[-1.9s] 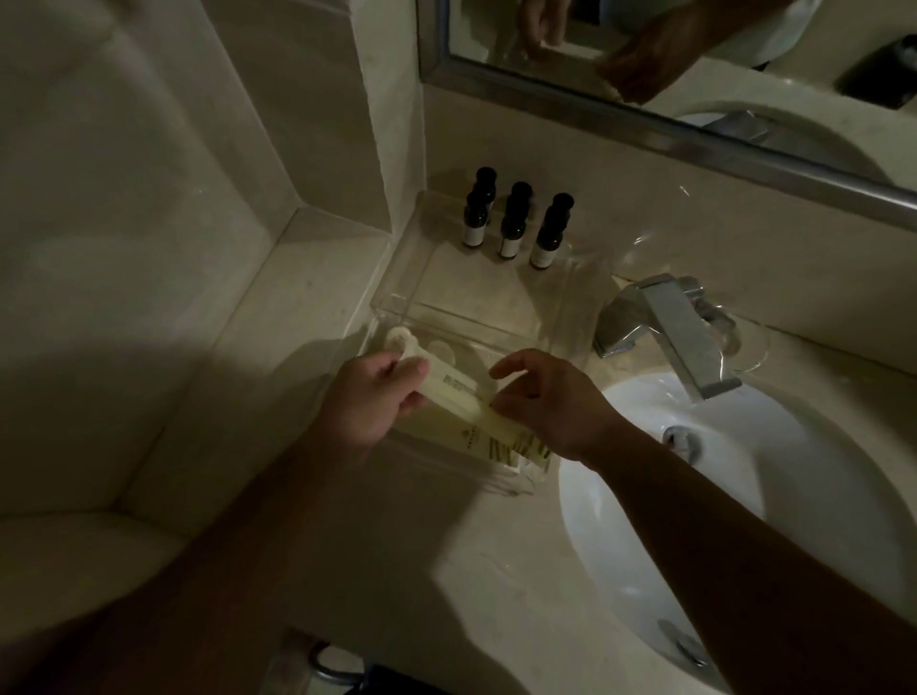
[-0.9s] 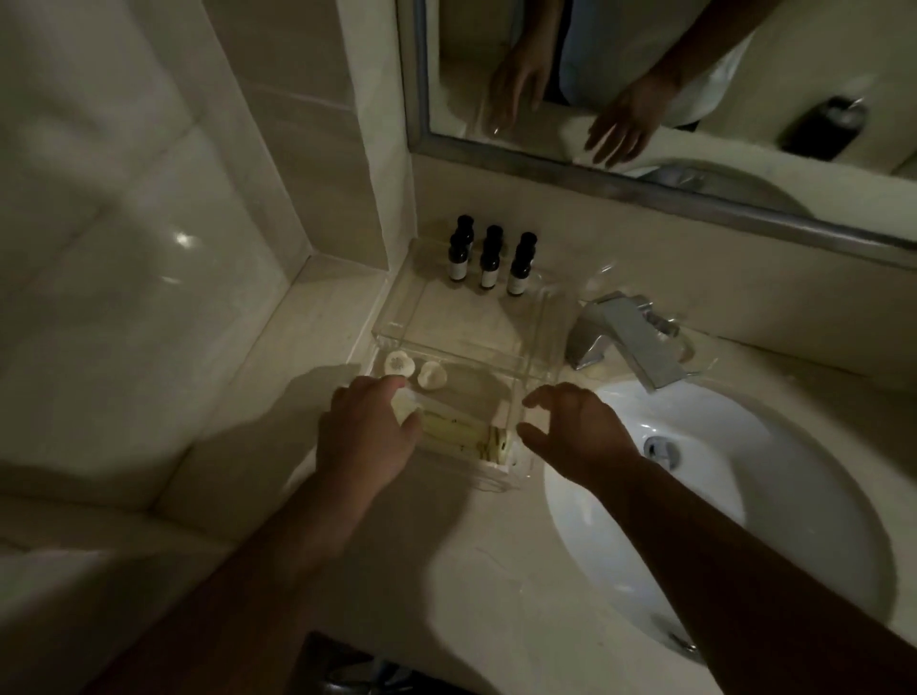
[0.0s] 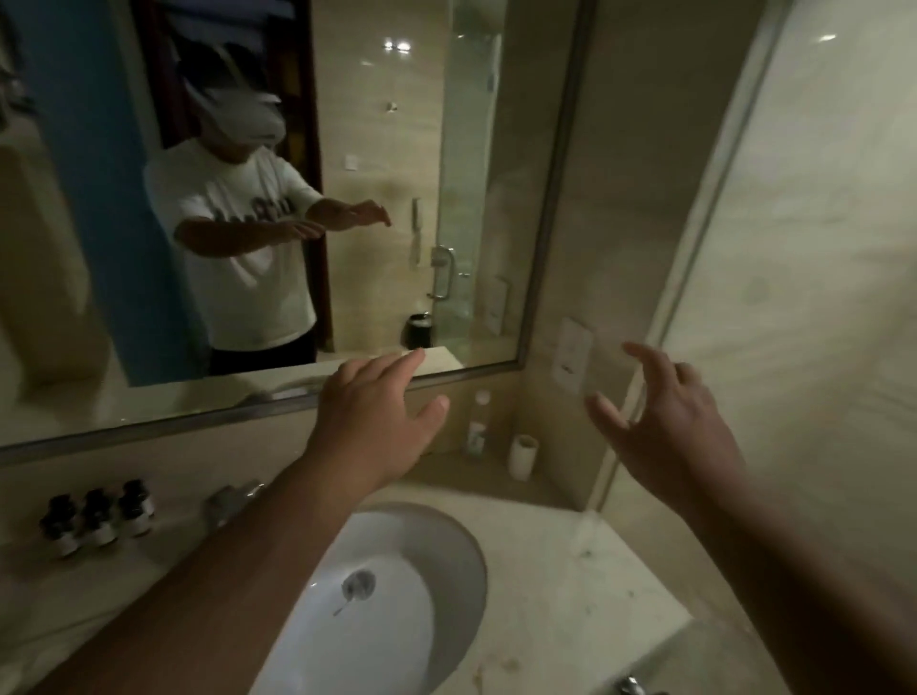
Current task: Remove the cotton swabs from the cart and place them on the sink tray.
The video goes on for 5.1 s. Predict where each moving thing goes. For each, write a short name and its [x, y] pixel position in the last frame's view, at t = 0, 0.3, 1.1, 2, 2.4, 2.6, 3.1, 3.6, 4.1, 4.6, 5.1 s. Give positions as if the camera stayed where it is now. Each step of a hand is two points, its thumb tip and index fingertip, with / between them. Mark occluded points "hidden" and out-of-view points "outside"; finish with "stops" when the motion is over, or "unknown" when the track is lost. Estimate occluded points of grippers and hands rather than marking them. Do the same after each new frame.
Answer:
left hand: [445, 388]/[422, 337] [718, 443]/[680, 375] unknown
right hand: [585, 398]/[624, 343] [877, 474]/[884, 442] unknown

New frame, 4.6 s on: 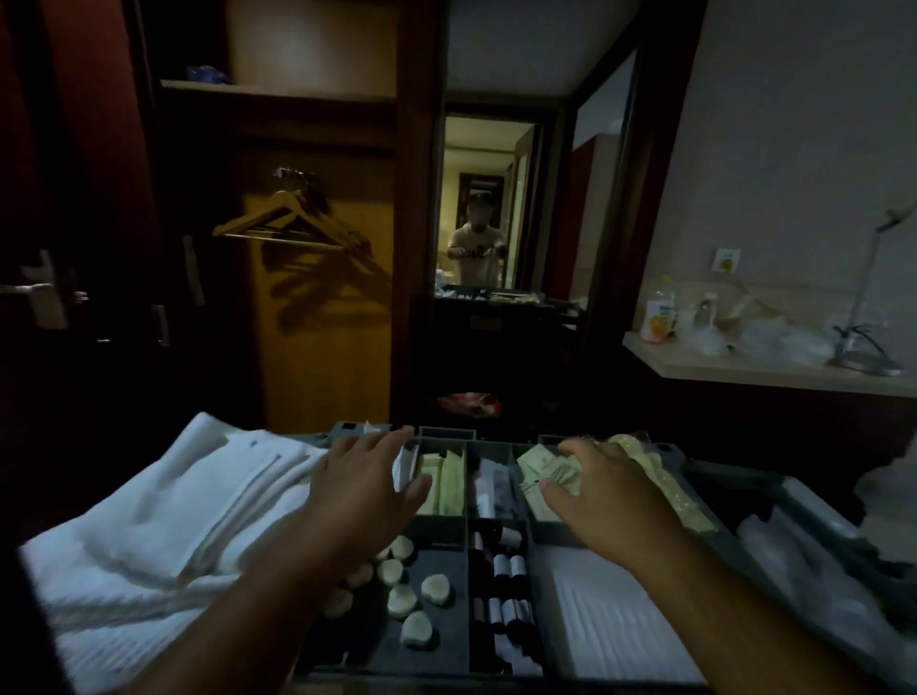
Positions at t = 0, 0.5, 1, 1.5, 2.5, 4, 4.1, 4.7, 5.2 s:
frosted cotton swab packet with red nail file: hidden hidden hidden hidden [439, 435] [244, 587] [152, 684] hidden hidden
frosted cotton swab packet with black print: hidden hidden hidden hidden [482, 434] [331, 541] [270, 597] hidden hidden
left hand: [430, 468]/[411, 415] [475, 477]/[462, 451] [501, 485]/[479, 492] [491, 500]/[466, 497] [436, 431]/[438, 438] [248, 611]/[245, 587] [169, 688]/[138, 674] unknown
right hand: [541, 477]/[560, 441] [546, 476]/[559, 458] [552, 482]/[554, 478] [549, 486]/[550, 485] [491, 435]/[486, 429] [346, 547]/[334, 529] [294, 592]/[280, 582] unknown

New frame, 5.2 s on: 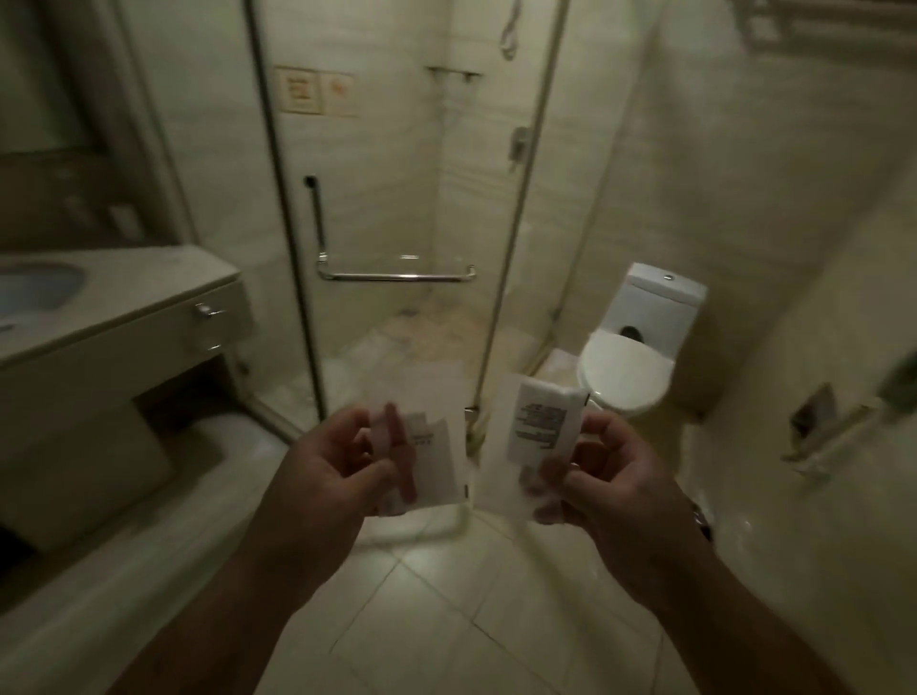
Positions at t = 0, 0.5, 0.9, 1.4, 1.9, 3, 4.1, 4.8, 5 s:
frosted cotton swab packet with red nail file: [417, 438] outside outside outside outside outside outside outside hidden
frosted cotton swab packet with black print: [527, 446] [100, 266] outside outside outside outside outside outside outside
left hand: [394, 466]/[409, 429] outside outside outside outside outside outside outside outside
right hand: [546, 471]/[552, 432] [130, 277]/[122, 270] outside outside outside outside outside outside outside

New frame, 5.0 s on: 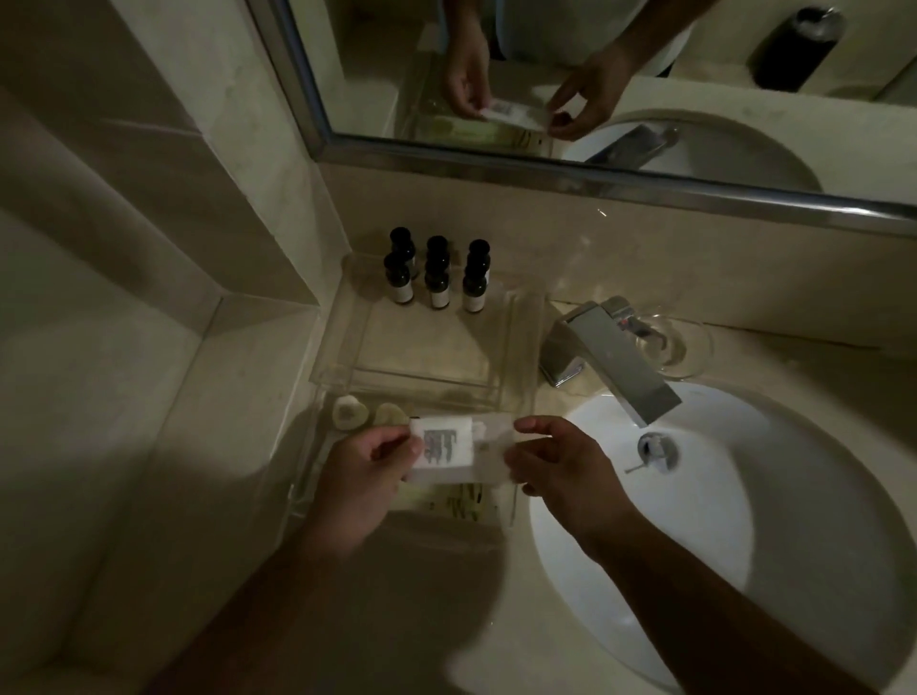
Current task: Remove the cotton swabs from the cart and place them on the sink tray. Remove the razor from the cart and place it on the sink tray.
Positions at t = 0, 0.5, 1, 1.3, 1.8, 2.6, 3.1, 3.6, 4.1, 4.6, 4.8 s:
left hand: [416, 438]/[420, 429] [419, 432]/[411, 417] [489, 343]/[471, 295] [907, 103]/outside unknown
right hand: [508, 449]/[512, 429] [545, 454]/[544, 435] [625, 375]/[617, 361] outside unknown

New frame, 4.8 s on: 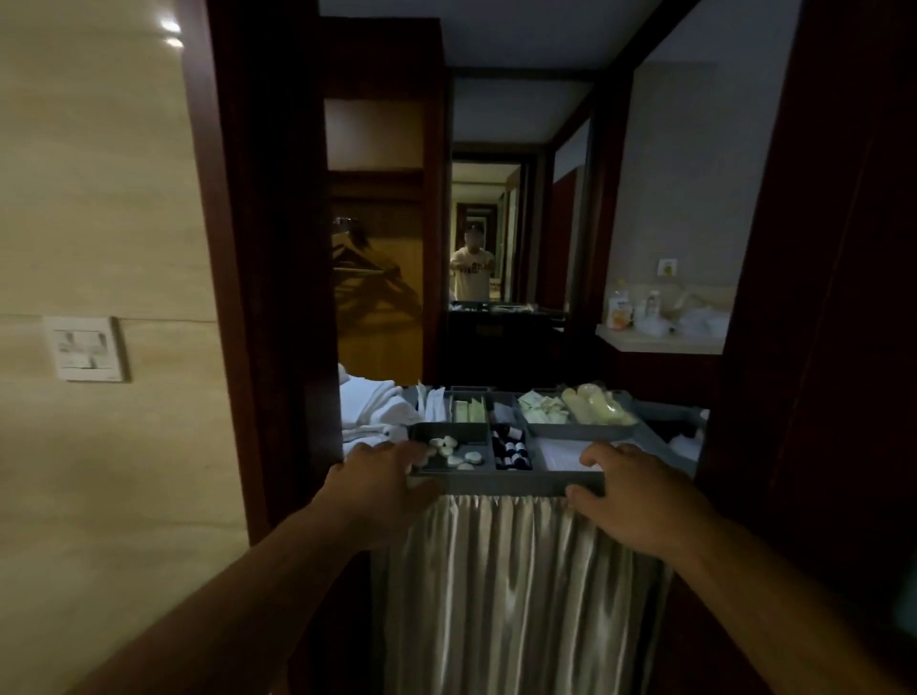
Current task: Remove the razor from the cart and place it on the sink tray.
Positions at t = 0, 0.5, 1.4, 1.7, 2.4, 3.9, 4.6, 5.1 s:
left hand: [441, 475]/[435, 449] [475, 380]/[467, 362] [475, 383]/[475, 374] [484, 382]/[480, 378] [501, 392]/[500, 390] [522, 408]/[518, 414] [509, 419]/[499, 425] [510, 406]/[506, 410]
right hand: [561, 484]/[575, 458] [557, 386]/[570, 371] [540, 396]/[545, 394] [536, 398]/[538, 398] [552, 387]/[553, 388] [565, 395]/[565, 398] [563, 400]/[563, 402] [558, 404]/[558, 407]

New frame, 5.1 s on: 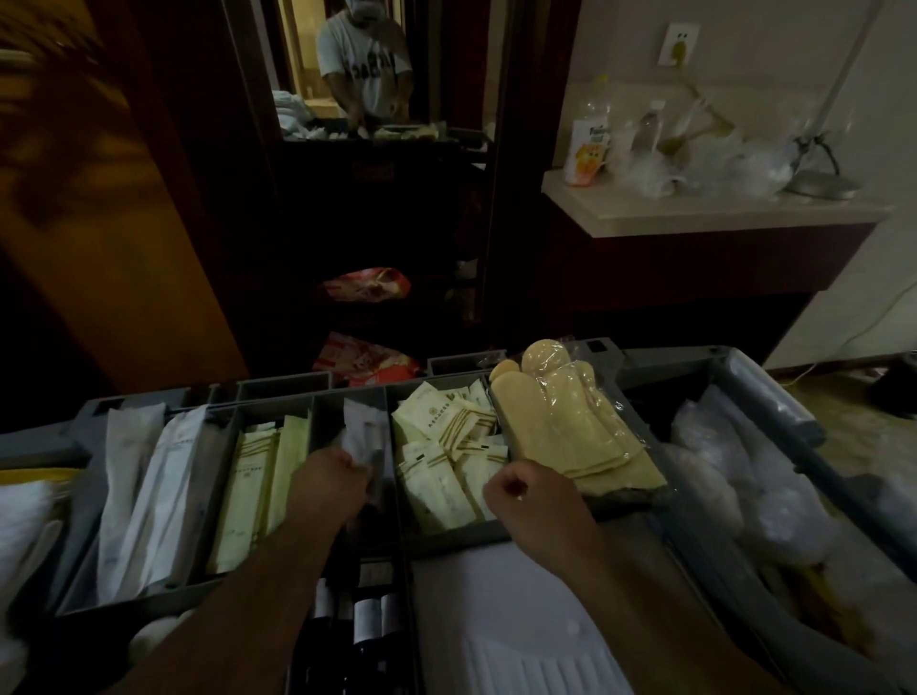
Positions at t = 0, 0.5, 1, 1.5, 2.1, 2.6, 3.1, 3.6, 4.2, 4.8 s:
frosted packet with dark razor: [364, 444] [199, 474] [124, 544] [164, 515] outside hidden hidden hidden hidden hidden
frosted packet with razor and white tube: hidden hidden [344, 444] [340, 462] [77, 519] hidden hidden hidden hidden hidden
left hand: [367, 461]/[356, 481] [221, 505]/[220, 495] [139, 564]/[146, 543] [178, 546]/[187, 532] outside unknown
right hand: [487, 486]/[486, 493] [348, 487]/[364, 505] [350, 475]/[342, 480] [356, 480]/[355, 470] [99, 536]/[91, 524] unknown

